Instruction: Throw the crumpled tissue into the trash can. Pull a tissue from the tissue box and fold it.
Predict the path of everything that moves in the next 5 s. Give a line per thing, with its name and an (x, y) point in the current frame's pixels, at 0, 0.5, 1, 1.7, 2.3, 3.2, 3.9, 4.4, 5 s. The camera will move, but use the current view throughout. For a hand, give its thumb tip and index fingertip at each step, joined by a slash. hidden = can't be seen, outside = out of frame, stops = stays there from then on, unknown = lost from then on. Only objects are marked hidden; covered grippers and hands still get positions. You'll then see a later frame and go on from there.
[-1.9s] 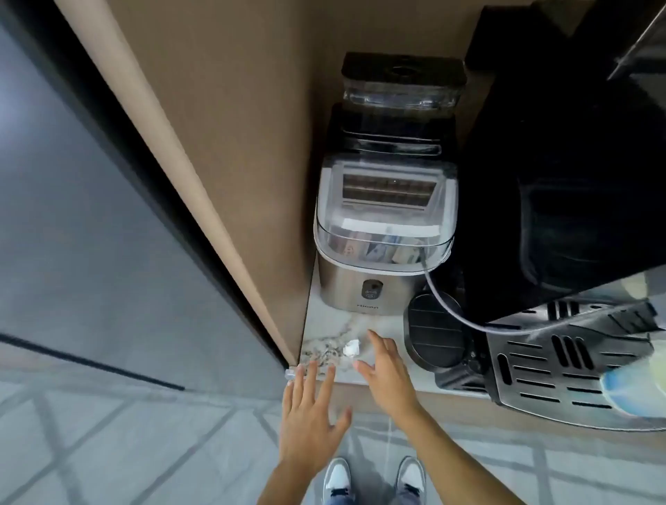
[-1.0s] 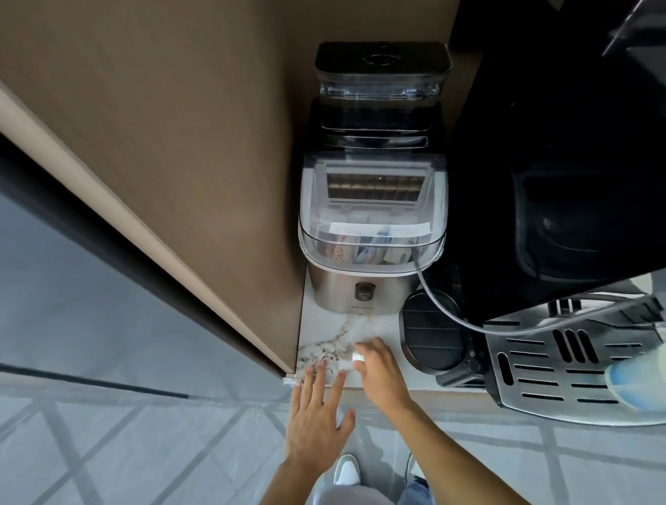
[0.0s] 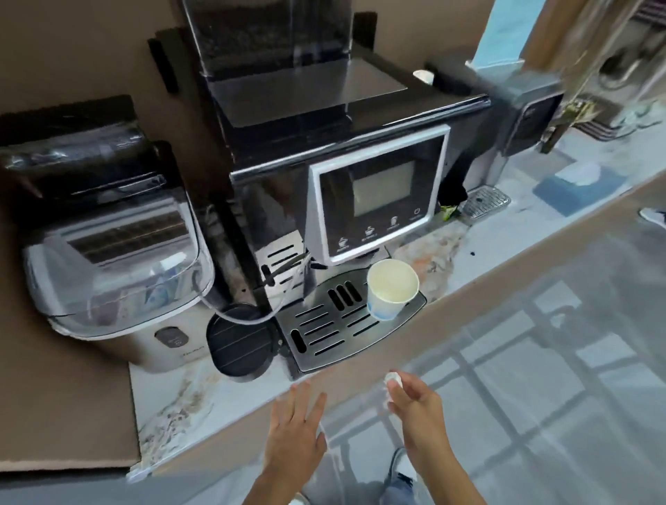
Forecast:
crumpled white tissue: (392, 380) (483, 324) (547, 278) (603, 211) (588, 146) (536, 109) (529, 117) hidden hidden
left hand: (318, 473)/(316, 423) (394, 408)/(391, 369) (459, 345)/(463, 319) (524, 271)/(525, 252) (553, 228)/(539, 219) (560, 217)/(529, 208) (561, 214)/(532, 205) (554, 210)/(531, 206) (551, 195)/(521, 208)
right hand: (385, 382)/(384, 378) (481, 320)/(477, 319) (547, 274)/(542, 275) (603, 206)/(596, 209) (586, 140)/(581, 142) (532, 108)/(533, 108) (526, 109)/(523, 113) (562, 113)/(558, 115) (593, 171)/(594, 169)

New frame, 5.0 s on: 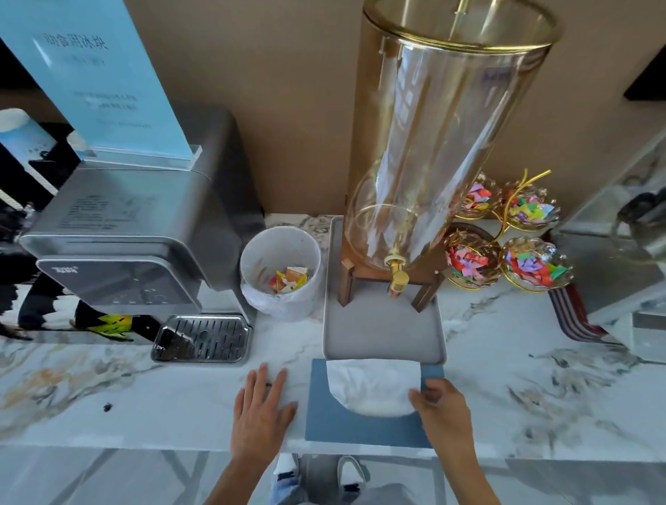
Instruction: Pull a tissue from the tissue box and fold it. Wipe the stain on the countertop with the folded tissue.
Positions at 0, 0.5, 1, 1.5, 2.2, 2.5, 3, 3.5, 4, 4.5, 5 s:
white tissue sheet: (374, 386) (382, 373) (399, 375) (381, 375) (253, 411) (138, 432) (119, 441) (102, 427) (108, 428) (94, 417) (96, 426)
left hand: (293, 393)/(281, 378) (291, 413)/(280, 383) (357, 356)/(361, 332) (336, 356)/(329, 376) (203, 434)/(193, 424) (91, 492)/(80, 503) (81, 490)/(84, 495) (63, 467)/(64, 473) (71, 466)/(85, 470) (80, 431)/(76, 423) (75, 446)/(83, 425)
right hand: (410, 394)/(419, 391) (414, 357)/(425, 380) (425, 343)/(405, 333) (430, 331)/(411, 337) (282, 373)/(273, 363) (182, 402)/(173, 400) (113, 389)/(112, 395) (106, 376)/(103, 376) (108, 439)/(97, 404) (103, 429)/(104, 405) (111, 455)/(95, 428)

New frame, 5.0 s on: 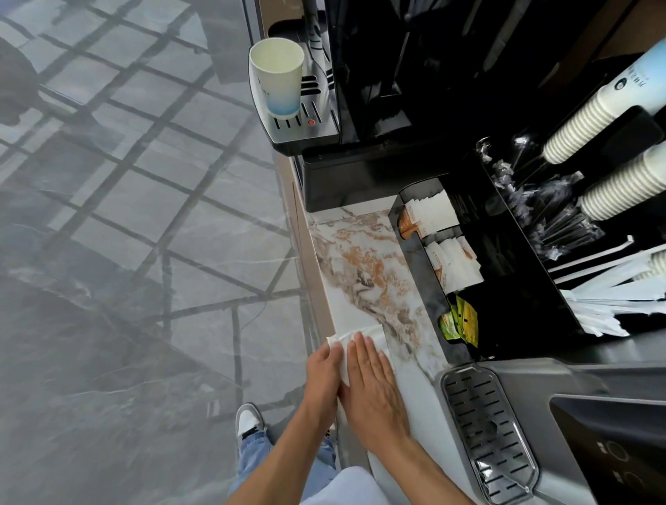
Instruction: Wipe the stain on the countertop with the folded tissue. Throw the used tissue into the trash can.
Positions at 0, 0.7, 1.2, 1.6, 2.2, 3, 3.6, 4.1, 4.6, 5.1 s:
white tissue sheet: (356, 346) (338, 344) (324, 350) (321, 355) (399, 426) outside outside outside outside outside
left hand: (341, 347)/(357, 341) (325, 354)/(346, 350) (309, 360)/(329, 353) (320, 361)/(339, 358) (409, 428)/(415, 407) outside outside outside outside outside
right hand: (342, 382)/(354, 345) (316, 389)/(325, 355) (303, 391)/(307, 361) (293, 391)/(297, 346) (418, 428)/(411, 433) outside outside outside outside outside

